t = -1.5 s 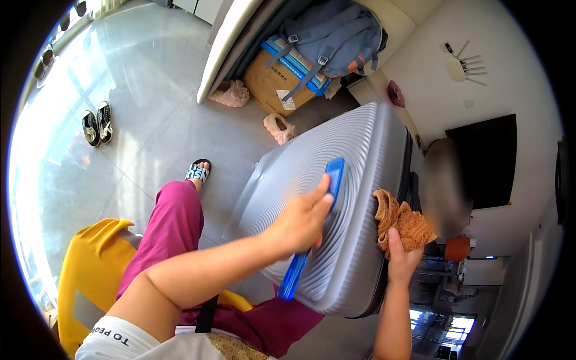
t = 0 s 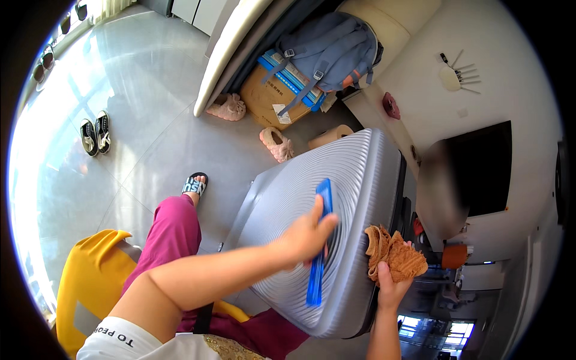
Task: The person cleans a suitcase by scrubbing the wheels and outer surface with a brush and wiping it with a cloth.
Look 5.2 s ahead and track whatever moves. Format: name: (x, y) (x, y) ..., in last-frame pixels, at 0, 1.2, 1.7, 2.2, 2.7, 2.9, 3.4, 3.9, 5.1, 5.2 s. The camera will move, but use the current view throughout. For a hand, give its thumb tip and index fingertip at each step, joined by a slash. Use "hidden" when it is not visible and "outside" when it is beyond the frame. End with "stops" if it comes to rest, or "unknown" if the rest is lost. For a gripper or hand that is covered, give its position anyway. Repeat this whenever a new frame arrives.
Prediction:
blue scrub brush: (320, 241) (310, 221) (311, 211) (291, 214) (279, 207) (306, 212) (294, 208) (311, 201) (307, 211) (299, 210)
left hand: (335, 218)/(315, 201) (322, 200)/(301, 187) (324, 193)/(305, 175) (297, 230)/(310, 196) (286, 217)/(295, 199) (309, 216)/(314, 196) (301, 198)/(293, 204) (321, 194)/(312, 196) (308, 207)/(298, 215) (305, 206)/(295, 213)

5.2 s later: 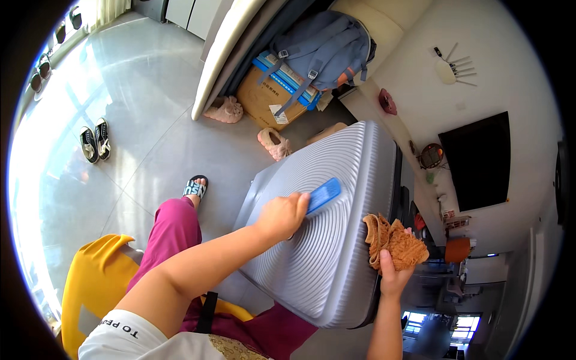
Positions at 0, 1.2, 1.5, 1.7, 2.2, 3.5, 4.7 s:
silver hard-shell suitcase: (331, 223) (329, 225) (331, 227) (333, 226) (337, 228) (343, 227) (336, 222)
blue scrub brush: (301, 207) (282, 246) (306, 204) (289, 213) (299, 216) (300, 259) (295, 228)
left hand: (307, 203)/(298, 211) (301, 251)/(290, 231) (324, 217)/(330, 186) (307, 221)/(315, 194) (311, 224)/(320, 199) (326, 246)/(324, 214) (321, 225)/(319, 193)

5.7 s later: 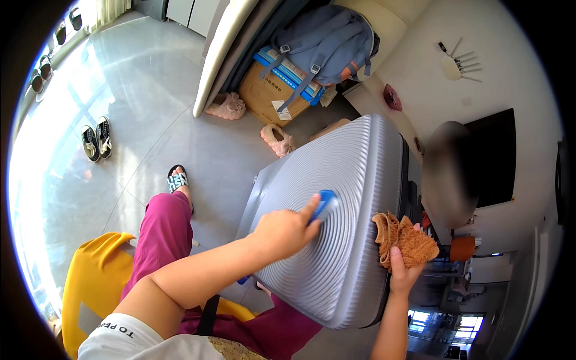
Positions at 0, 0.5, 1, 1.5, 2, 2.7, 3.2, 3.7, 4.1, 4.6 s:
blue scrub brush: (292, 232) (309, 251) (284, 235) (295, 229) (290, 230) (320, 245) (323, 229) (320, 207) (328, 217) (332, 231)
left hand: (317, 229)/(315, 198) (337, 237)/(333, 209) (318, 226)/(316, 198) (319, 225)/(318, 196) (318, 219)/(309, 189) (349, 202)/(333, 174) (347, 191)/(330, 164) (339, 177)/(322, 153) (350, 188)/(336, 156) (354, 204)/(348, 164)

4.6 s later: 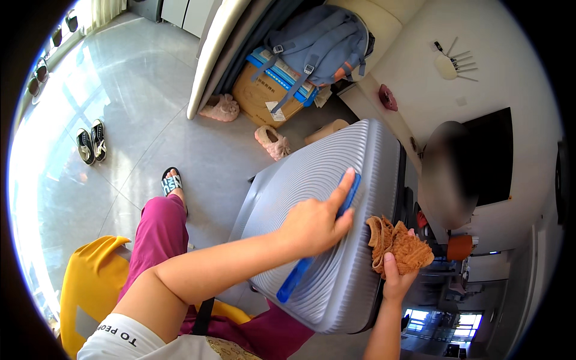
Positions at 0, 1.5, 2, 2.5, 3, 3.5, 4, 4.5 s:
blue scrub brush: (322, 236) (299, 214) (317, 224) (284, 241) (284, 196) (283, 193) (289, 197) (291, 191)
left hand: (345, 207)/(338, 166) (327, 190)/(316, 157) (342, 196)/(332, 159) (308, 234)/(321, 198) (308, 212)/(328, 188) (310, 206)/(326, 182) (315, 208)/(329, 181) (323, 204)/(339, 176)

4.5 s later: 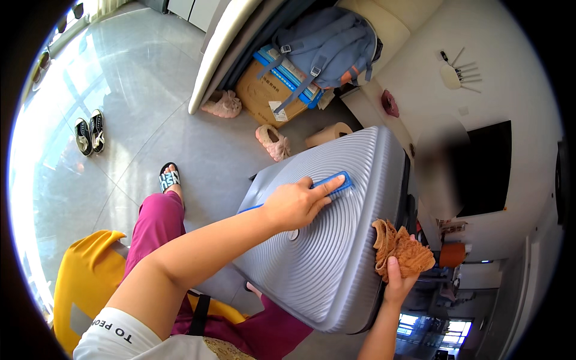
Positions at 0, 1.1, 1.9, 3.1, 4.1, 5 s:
blue scrub brush: (299, 196) (298, 210) (305, 203) (291, 214) (291, 248) (302, 255)
left hand: (330, 211)/(347, 185) (322, 227)/(344, 205) (328, 218)/(349, 197) (321, 225)/(337, 200) (309, 249)/(319, 225) (321, 242)/(319, 219)

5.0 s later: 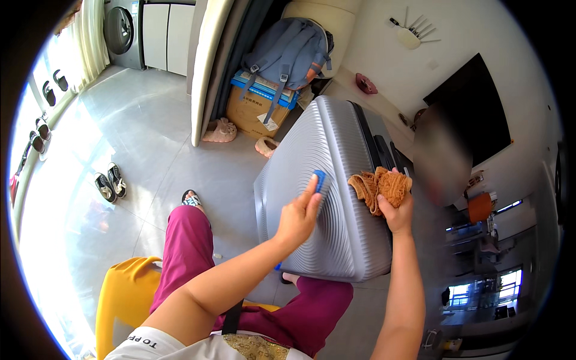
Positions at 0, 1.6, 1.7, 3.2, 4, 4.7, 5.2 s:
blue scrub brush: (301, 214) (357, 166) (359, 166) (353, 167) stops
orange-brown cloth: (381, 188) (435, 192) (433, 191) (282, 205) (304, 203) (292, 199) (295, 190)
left hand: (312, 197)/(307, 181) (359, 128)/(360, 131) (362, 131)/(359, 131) (310, 210)/(304, 201) (309, 195)/(307, 194) (320, 198)/(311, 190) (309, 185)/(305, 183)
right hand: (380, 196)/(392, 172) (478, 170)/(464, 152) (479, 168)/(463, 149) (343, 172)/(363, 144) unknown

